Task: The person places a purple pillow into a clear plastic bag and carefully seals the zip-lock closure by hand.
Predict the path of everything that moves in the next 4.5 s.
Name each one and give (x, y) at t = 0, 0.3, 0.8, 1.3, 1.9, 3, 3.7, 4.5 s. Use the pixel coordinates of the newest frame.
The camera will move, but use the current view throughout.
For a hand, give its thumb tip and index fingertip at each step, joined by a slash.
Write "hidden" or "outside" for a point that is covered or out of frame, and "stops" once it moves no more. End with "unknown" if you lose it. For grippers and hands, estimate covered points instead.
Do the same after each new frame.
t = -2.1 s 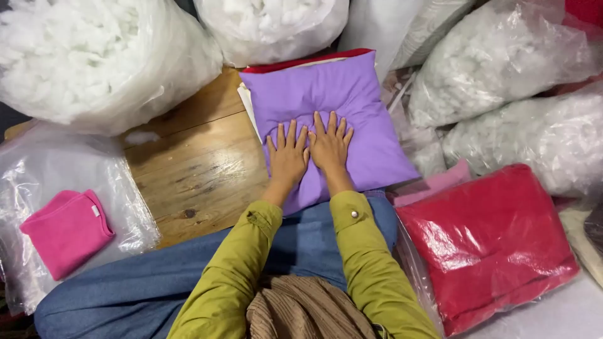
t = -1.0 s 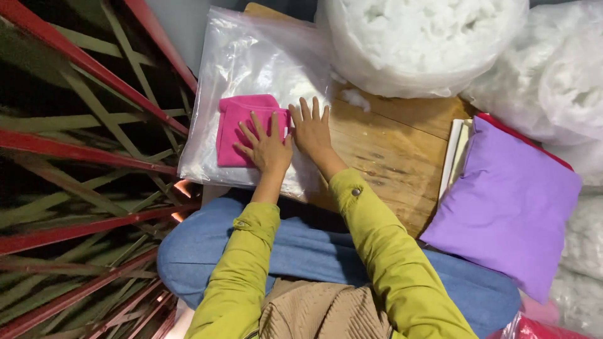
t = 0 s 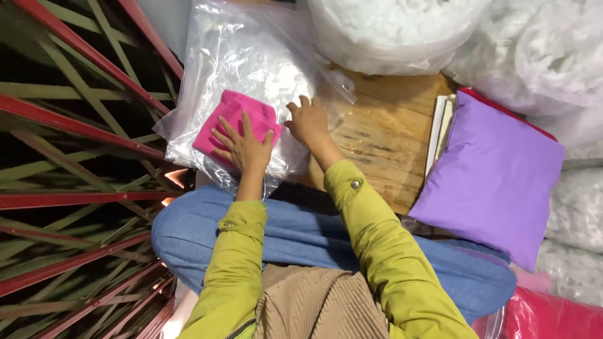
pink folded cloth: (236, 130) (234, 117) (232, 111) (270, 128) (297, 131) (317, 147) (463, 210) (403, 148)
clear zip-lock plastic bag: (259, 97) (253, 100) (259, 95) (269, 103) (271, 100) (295, 120) (412, 134) (354, 141)
left hand: (270, 133)/(244, 113) (268, 128)/(246, 109) (239, 125)/(222, 108) (251, 142)/(260, 129) (273, 139)/(258, 121) (287, 138)/(290, 116) (382, 167)/(404, 154) (318, 154)/(302, 132)
right hand: (287, 123)/(289, 106) (280, 120)/(283, 96) (246, 124)/(238, 111) (270, 137)/(262, 129) (278, 152)/(276, 126) (310, 141)/(313, 124) (414, 192)/(427, 176) (379, 155)/(383, 146)

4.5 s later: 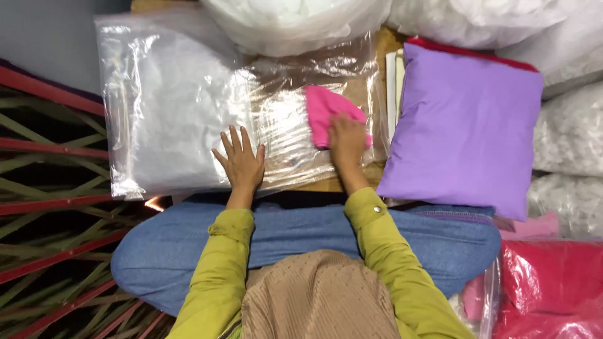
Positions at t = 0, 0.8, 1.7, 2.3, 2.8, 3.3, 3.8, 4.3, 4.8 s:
pink folded cloth: (334, 116) (278, 132) (336, 75) (304, 113) (319, 112) (318, 113) (317, 113) (316, 139) (307, 123)
left hand: (264, 147)/(242, 130) (264, 151)/(245, 134) (258, 101)/(238, 85) (277, 130)/(257, 113) (289, 136)/(263, 110) (288, 137)/(262, 110) (288, 138)/(261, 111) (278, 142)/(258, 122) (256, 137)/(237, 121)
right hand: (328, 129)/(330, 118) (286, 158)/(281, 141) (317, 84)/(319, 74) (296, 137)/(297, 116) (309, 140)/(312, 112) (308, 140)/(311, 113) (303, 141)/(310, 114) (302, 150)/(311, 140) (298, 137)/(290, 119)

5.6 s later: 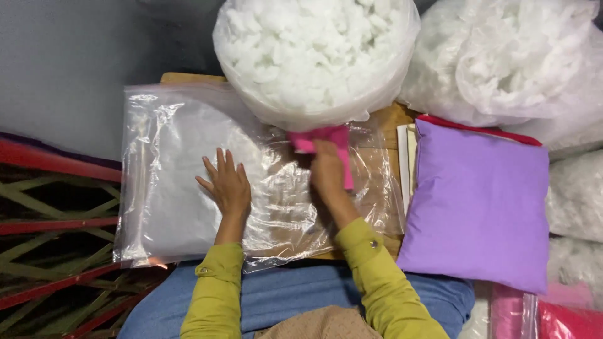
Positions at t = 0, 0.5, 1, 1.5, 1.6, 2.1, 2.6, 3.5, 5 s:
pink folded cloth: (325, 151) (376, 152) (368, 207) (347, 219) (307, 218) (297, 178) (351, 140) (373, 212) (399, 145)
clear zip-lock plastic bag: (301, 195) (292, 203) (292, 201) (290, 205) (297, 201) (302, 202) (305, 199) (301, 185) (321, 206)
left hand: (240, 166)/(228, 152) (245, 174)/(225, 159) (265, 237)/(247, 218) (278, 240)/(259, 217) (279, 236)/(259, 216) (268, 201)/(250, 182) (268, 183)/(247, 163) (285, 237)/(269, 213) (300, 185)/(298, 181)
right hand: (319, 162)/(314, 143) (366, 153)/(367, 137) (351, 206)/(363, 191) (322, 222)/(334, 209) (297, 238)/(295, 213) (295, 202)/(279, 183) (350, 153)/(345, 138) (363, 229)/(358, 206) (325, 155)/(325, 153)

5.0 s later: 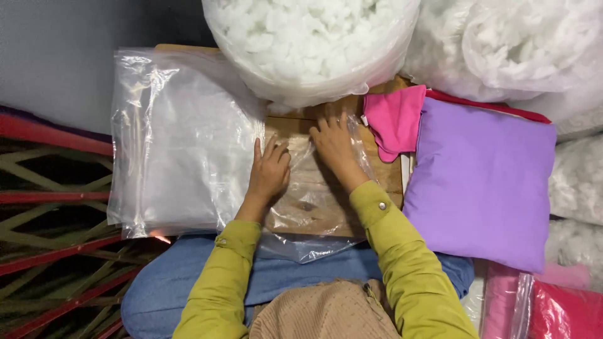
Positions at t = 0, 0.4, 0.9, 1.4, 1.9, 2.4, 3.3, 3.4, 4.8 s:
pink folded cloth: (394, 119) (394, 119) (394, 119) (394, 119) (384, 120) (315, 202) (322, 171) (287, 175) (315, 158)
clear zip-lock plastic bag: (311, 186) (294, 157) (297, 175) (290, 177) (289, 173) (285, 170) (292, 168) (291, 167) (301, 174)
left hand: (290, 164)/(287, 160) (202, 143)/(205, 151) (222, 238)/(227, 242) (274, 199)/(263, 181) (275, 189)/(255, 166) (250, 192)/(234, 176) (241, 184)/(222, 170) (247, 186)/(229, 170) (263, 177)/(242, 158)
right hand: (314, 134)/(314, 132) (381, 130)/(370, 123) (366, 222)/(351, 210) (310, 210)/(317, 186) (371, 136)/(373, 119) (287, 206)/(292, 192) (317, 183)/(313, 152) (278, 175)/(279, 158) (306, 153)/(312, 146)

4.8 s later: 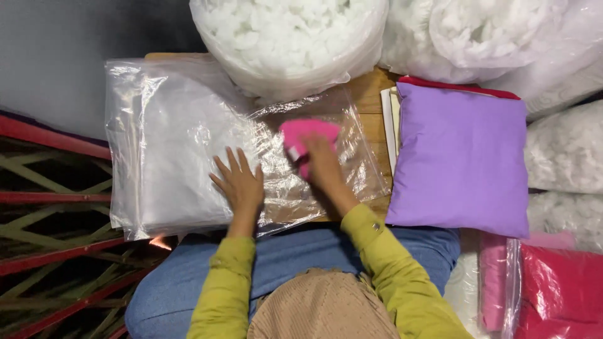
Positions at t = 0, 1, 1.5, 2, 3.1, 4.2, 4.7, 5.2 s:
pink folded cloth: (309, 141) (316, 209) (323, 177) (328, 132) (352, 106) (306, 211) (307, 149) (312, 114)
clear zip-lock plastic bag: (297, 162) (293, 151) (300, 151) (296, 148) (279, 162) (295, 152) (303, 152) (302, 158)
left hand: (260, 167)/(239, 150) (277, 199)/(262, 177) (272, 177)/(253, 160) (246, 161)/(225, 147) (225, 144)/(208, 133) (267, 196)/(252, 177) (267, 163)/(250, 148) (253, 145)/(236, 130)
right hand: (300, 140)/(306, 134) (304, 207)/(292, 190) (311, 176)/(305, 161) (307, 127)/(314, 119) (351, 124)/(345, 96) (293, 205)/(279, 197) (289, 153)/(290, 141) (301, 127)/(296, 129)

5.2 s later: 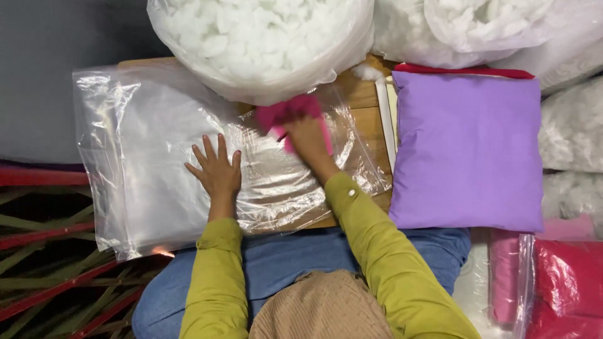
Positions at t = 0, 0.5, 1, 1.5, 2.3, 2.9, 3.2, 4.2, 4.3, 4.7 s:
pink folded cloth: (294, 121) (343, 144) (337, 157) (312, 162) (303, 152) (322, 161) (348, 101) (372, 103) stops
clear zip-lock plastic bag: (292, 162) (288, 164) (273, 178) (266, 167) (247, 166) (245, 169) (238, 173) (260, 164) stops
left hand: (238, 152)/(219, 138) (268, 178)/(247, 161) (273, 188)/(272, 175) (281, 170)/(260, 153) (280, 178)/(258, 159) (275, 184)/(256, 165) (300, 147)/(281, 123) (421, 179)/(409, 147) (436, 177)/(426, 145) (428, 162)/(436, 144)
right hand: (289, 129)/(284, 131) (340, 161)/(329, 137) (344, 168)/(336, 155) (298, 182)/(299, 161) (310, 173)/(305, 160) (320, 177)/(318, 160) (335, 125)/(342, 96) (450, 158)/(461, 137) (456, 157)/(474, 136) (439, 151)/(446, 137)

